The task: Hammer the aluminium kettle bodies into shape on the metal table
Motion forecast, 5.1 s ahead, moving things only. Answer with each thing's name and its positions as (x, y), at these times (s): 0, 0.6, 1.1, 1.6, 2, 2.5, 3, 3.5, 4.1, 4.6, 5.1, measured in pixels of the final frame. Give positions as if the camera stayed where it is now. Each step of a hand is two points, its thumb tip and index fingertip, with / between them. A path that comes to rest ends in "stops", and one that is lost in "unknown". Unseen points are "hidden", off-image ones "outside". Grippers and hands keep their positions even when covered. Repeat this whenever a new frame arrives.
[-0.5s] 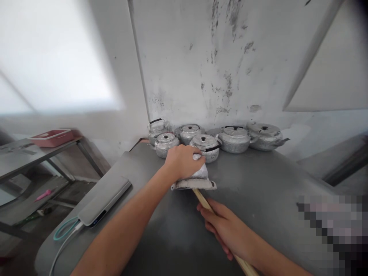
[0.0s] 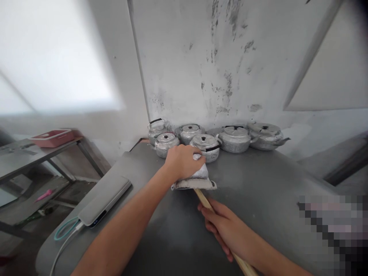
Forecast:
right hand: (200, 205)/(202, 216) (199, 206)/(201, 217) (200, 205)/(202, 217) (201, 203)/(201, 215) (199, 204)/(199, 215) (200, 203)/(199, 213) (203, 201)/(197, 206) (200, 205)/(200, 219) (199, 209)/(202, 222) (201, 206)/(205, 216) (202, 206)/(204, 216)

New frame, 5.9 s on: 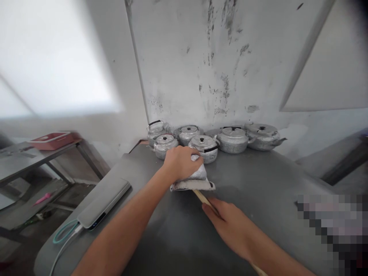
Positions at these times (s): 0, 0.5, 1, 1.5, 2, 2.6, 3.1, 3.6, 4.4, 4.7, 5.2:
right hand: (204, 204)/(206, 218) (205, 201)/(204, 213) (207, 207)/(207, 218) (207, 204)/(207, 216) (206, 202)/(205, 214) (206, 203)/(206, 214) (209, 204)/(209, 216) (209, 200)/(206, 212) (209, 206)/(210, 215) (211, 207)/(209, 215) (205, 209)/(206, 220)

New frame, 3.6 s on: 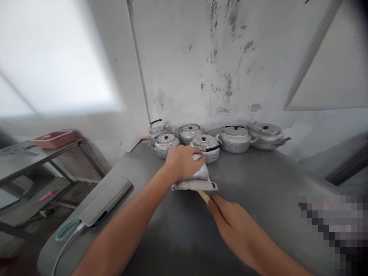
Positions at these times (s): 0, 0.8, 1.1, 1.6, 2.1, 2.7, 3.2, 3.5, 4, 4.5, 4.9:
right hand: (211, 201)/(208, 213) (212, 206)/(212, 216) (214, 207)/(212, 215) (208, 209)/(209, 220) (207, 205)/(207, 217) (208, 204)/(207, 217) (208, 203)/(209, 217) (209, 203)/(210, 219) (208, 203)/(208, 216) (209, 204)/(206, 209) (209, 207)/(210, 219)

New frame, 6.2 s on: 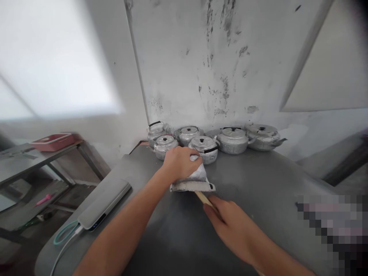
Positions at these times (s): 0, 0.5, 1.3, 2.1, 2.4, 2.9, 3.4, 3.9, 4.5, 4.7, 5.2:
wooden-handled hammer: (210, 207) (210, 207) (209, 206) (209, 206) (210, 206) (211, 207) (212, 206) (209, 209) (206, 208) (205, 206) (202, 209)
lidless aluminium kettle body: (191, 175) (190, 174) (190, 175) (190, 174) (190, 174) (190, 175) (190, 175) (190, 173) (188, 171) (186, 169) (185, 168)
left hand: (199, 157)/(200, 157) (199, 158)/(200, 157) (199, 157)/(199, 157) (199, 158)/(199, 157) (199, 157)/(200, 157) (199, 158)/(200, 158) (199, 158)/(200, 157) (200, 157)/(200, 158) (197, 155)/(197, 155) (192, 151)/(192, 153) (190, 151)/(192, 153)
right hand: (206, 204)/(207, 216) (208, 206)/(211, 220) (208, 205)/(209, 217) (209, 205)/(211, 219) (209, 204)/(211, 218) (210, 204)/(212, 218) (210, 205)/(213, 218) (209, 211)/(212, 222) (208, 213)/(211, 224) (209, 212)/(211, 223) (207, 217)/(209, 224)

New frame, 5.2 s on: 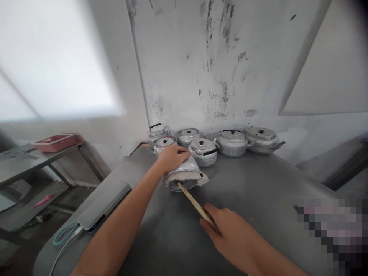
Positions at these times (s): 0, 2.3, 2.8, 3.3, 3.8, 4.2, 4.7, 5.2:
wooden-handled hammer: (201, 211) (202, 214) (201, 207) (201, 205) (202, 204) (203, 199) (201, 194) (200, 194)
lidless aluminium kettle body: (184, 170) (179, 172) (179, 172) (179, 172) (183, 171) (186, 164) stops
left hand: (190, 153)/(191, 155) (119, 166)/(116, 167) unknown
right hand: (206, 219)/(208, 226) (200, 217)/(201, 222) (198, 210)/(199, 215) (197, 206)/(199, 213) (197, 203)/(198, 211) (200, 198)/(207, 212) (200, 197)/(203, 210) (197, 198)/(200, 211)

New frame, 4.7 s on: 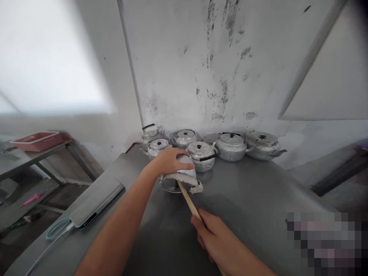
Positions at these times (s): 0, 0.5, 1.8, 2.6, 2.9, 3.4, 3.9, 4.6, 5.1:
wooden-handled hammer: (194, 211) (193, 209) (196, 218) (195, 216) (196, 216) (196, 216) stops
right hand: (193, 215)/(196, 231) (189, 215)/(192, 229) (193, 215)/(194, 230) (193, 217)/(192, 231) (192, 216)/(194, 233) (193, 216)/(192, 233) (193, 222)/(190, 234) (193, 221)/(191, 235) (194, 223)/(188, 232)

